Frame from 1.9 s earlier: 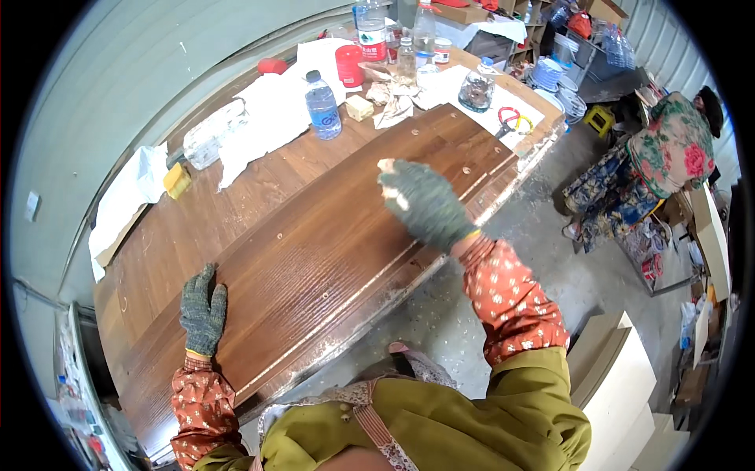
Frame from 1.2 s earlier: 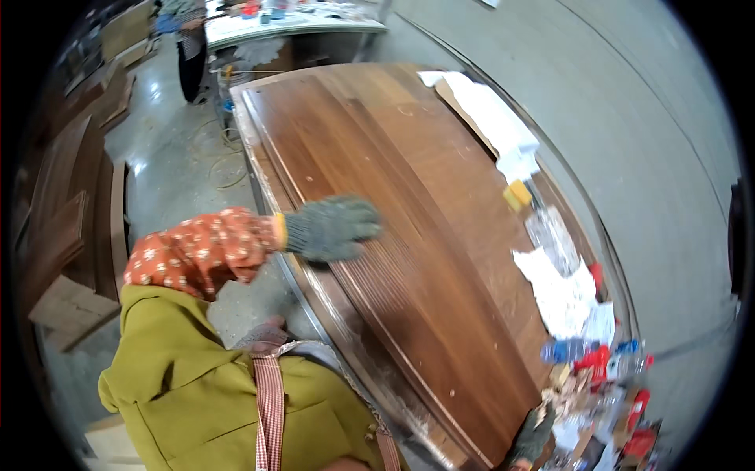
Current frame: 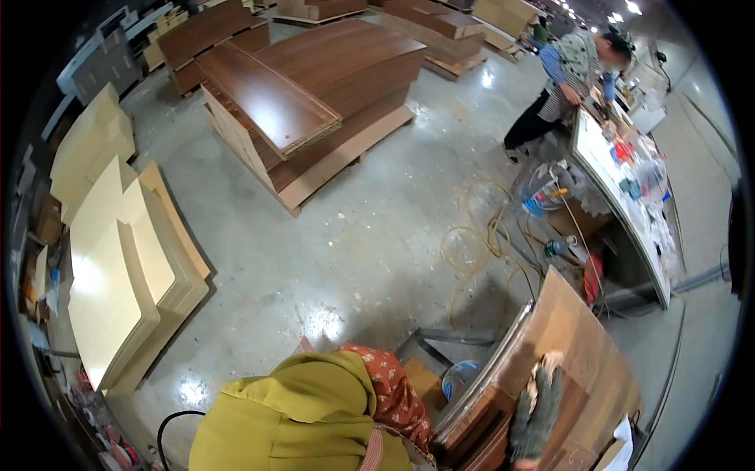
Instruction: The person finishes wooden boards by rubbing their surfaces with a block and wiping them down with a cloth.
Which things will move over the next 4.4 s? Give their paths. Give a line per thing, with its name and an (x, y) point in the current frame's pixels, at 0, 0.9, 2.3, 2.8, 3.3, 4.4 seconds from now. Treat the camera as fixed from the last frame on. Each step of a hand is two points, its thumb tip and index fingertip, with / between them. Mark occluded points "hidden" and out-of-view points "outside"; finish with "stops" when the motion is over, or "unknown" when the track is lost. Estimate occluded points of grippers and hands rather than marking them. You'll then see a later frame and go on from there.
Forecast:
long dark brown wooden board: (484, 436) outside outside outside outside outside
crumpled beige wiping cloth: (547, 367) outside hidden hidden hidden hidden
right hand: (532, 385)/(545, 365) outside outside unknown

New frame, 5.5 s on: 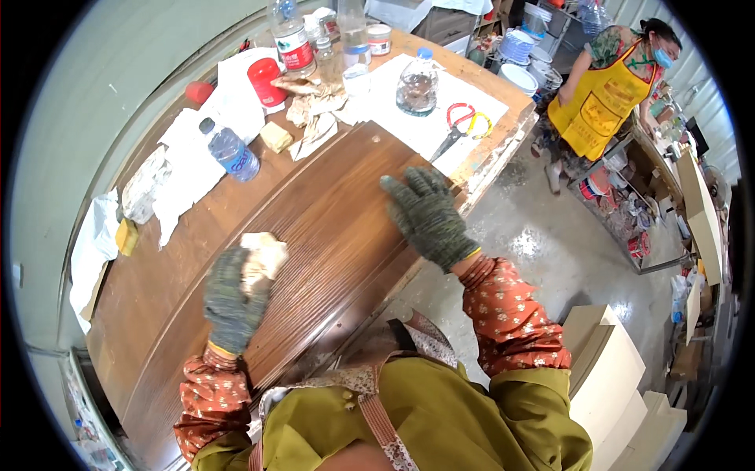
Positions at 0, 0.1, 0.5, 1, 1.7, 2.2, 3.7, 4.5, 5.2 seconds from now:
long dark brown wooden board: (289, 271) (286, 271) (288, 253) (284, 278) (287, 276) (285, 278) (278, 267) (263, 270) (236, 299)
crumpled beige wiping cloth: (263, 259) (230, 255) (196, 270) (215, 263) (222, 251) (227, 243) (225, 259) (210, 301) (197, 362)
thin dark metal scraper blade: hidden hidden (410, 129) (410, 129) (385, 130) hidden hidden (319, 147) hidden
left hand: (262, 283)/(241, 253) (234, 273)/(215, 252) (203, 279)/(185, 271) (224, 266)/(204, 266) (231, 257)/(208, 258) (235, 249)/(210, 249) (237, 270)/(208, 277) (223, 311)/(202, 319) (212, 378)/(189, 378)
right hand: (392, 211)/(390, 181) (384, 216)/(382, 185) (391, 251)/(378, 203) (420, 145)/(411, 134) (394, 143)/(392, 142) (410, 204)/(391, 205) (410, 185)/(387, 191) (332, 145)/(315, 150) (299, 189)/(288, 180)

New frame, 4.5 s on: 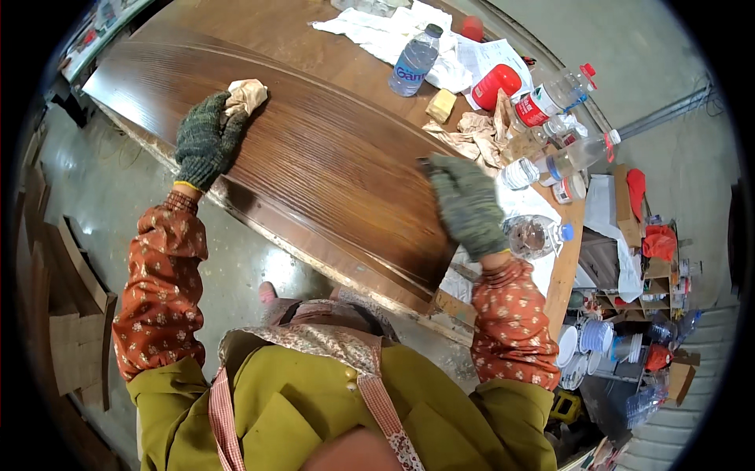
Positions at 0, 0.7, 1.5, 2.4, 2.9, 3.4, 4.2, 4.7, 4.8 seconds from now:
long dark brown wooden board: (289, 141) (248, 120) (212, 104) (182, 98) (180, 94) (169, 93) (149, 87) (145, 77) (145, 77)
crumpled beige wiping cloth: (245, 98) (189, 101) (135, 106) (124, 106) (95, 103) (105, 96) (107, 95) (91, 113) (85, 122)
left hand: (238, 113)/(226, 94) (178, 120)/(172, 97) (129, 121)/(126, 108) (114, 117)/(115, 100) (87, 112)/(91, 108) (96, 102)/(102, 97) (100, 103)/(104, 93) (85, 120)/(89, 115) (80, 128)/(84, 123)
right hand: (433, 177)/(425, 162) (381, 155)/(388, 141) (410, 152)/(416, 153) (339, 176)/(347, 176) (182, 98)/(185, 85) (151, 103)/(155, 92) (219, 138)/(226, 144) (193, 90)/(198, 90) (222, 91)/(227, 101)

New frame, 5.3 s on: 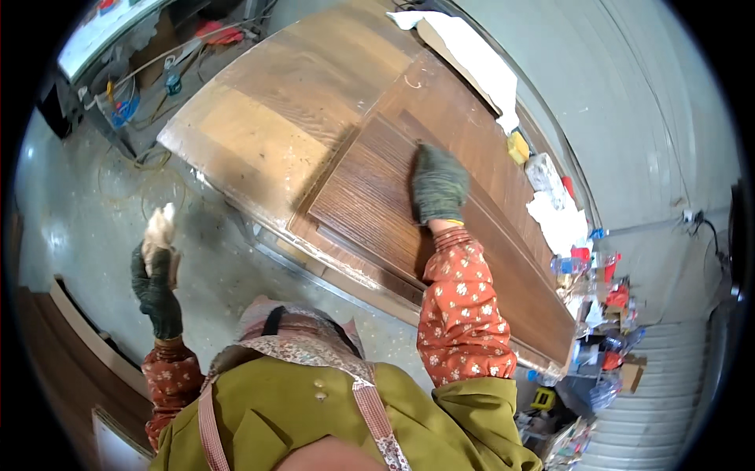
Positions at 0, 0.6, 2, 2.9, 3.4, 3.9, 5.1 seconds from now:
long dark brown wooden board: (466, 235) (466, 235) (483, 291) (532, 319) stops
crumpled beige wiping cloth: (159, 233) (169, 220) (403, 132) (557, 358) (563, 382) (554, 309) (575, 322)
pale yellow rubbing block: (567, 277) (567, 277) (567, 277) (567, 277) (567, 277) (561, 270) (601, 328)
thin dark metal scraper blade: hidden hidden (534, 382) (538, 416) (582, 354) hidden (576, 334)
left hand: (158, 256)/(153, 240) (165, 243)/(162, 227) (402, 143)/(397, 120) (551, 363)/(557, 356) (563, 376)/(565, 376) (547, 320)/(556, 306) (572, 331)/(579, 310)
right hand: (404, 160)/(404, 154) (329, 249)/(305, 217) (510, 383)/(521, 376) (526, 421)/(529, 420) (570, 361)/(572, 357) (555, 271)/(559, 262) (595, 328)/(602, 314)

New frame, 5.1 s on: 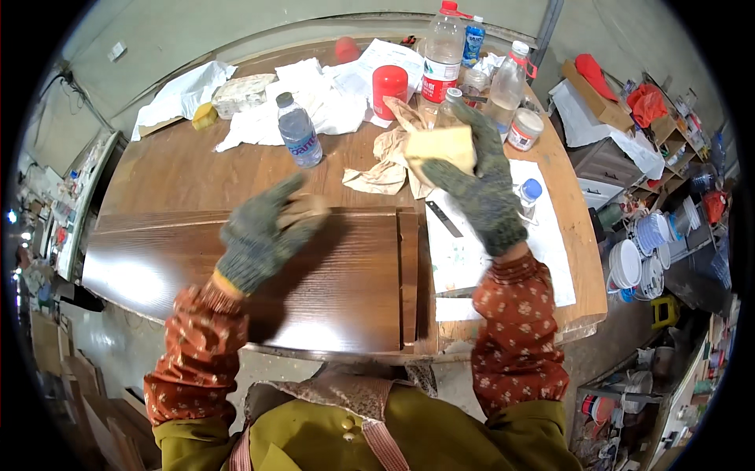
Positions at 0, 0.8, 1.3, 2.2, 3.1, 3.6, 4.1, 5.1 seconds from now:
long dark brown wooden board: (224, 271) (234, 291) (258, 257) (246, 237) (245, 234) (246, 237) (208, 197) (208, 197)
crumpled beige wiping cloth: (304, 212) (279, 213) (294, 196) (274, 186) (284, 185) (277, 189) (191, 264) (276, 383)
pale yellow rubbing block: (440, 151) (405, 169) (426, 367) (412, 326) (415, 277) (400, 288) (352, 330) (386, 332)
left hand: (317, 235)/(298, 183) (288, 225)/(271, 193) (301, 209)/(283, 179) (280, 197)/(266, 171) (282, 187)/(256, 175) (280, 196)/(262, 178) (197, 277)/(181, 257) (277, 386)/(268, 381)
right hand: (416, 169)/(445, 116) (382, 183)/(406, 144) (415, 371)/(454, 327) (409, 327)/(413, 292) (413, 288)/(400, 259) (409, 291)/(398, 264) (370, 329)/(336, 307) (424, 331)/(375, 311)

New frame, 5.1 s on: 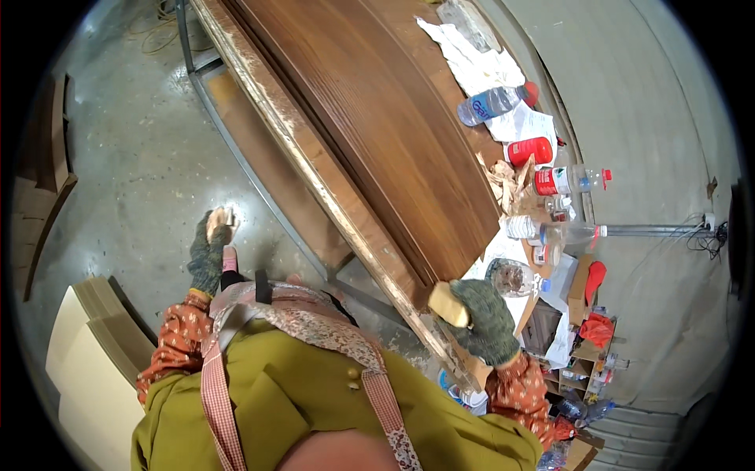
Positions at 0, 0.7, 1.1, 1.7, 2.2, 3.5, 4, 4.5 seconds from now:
long dark brown wooden board: (377, 112) (377, 112) (377, 112) (377, 112) (377, 112) outside outside outside
crumpled beige wiping cloth: (221, 221) (159, 274) (113, 229) (121, 125) (101, 122) outside outside outside
pale yellow rubbing block: (448, 304) (274, 50) outside outside outside hidden outside (127, 25)
left hand: (221, 227)/(213, 212) (155, 273)/(152, 269) (110, 228)/(109, 230) (117, 126)/(116, 127) (99, 118)/(99, 124) outside outside outside
right hand: (448, 320)/(452, 283) (286, 67)/(258, 25) outside outside unknown

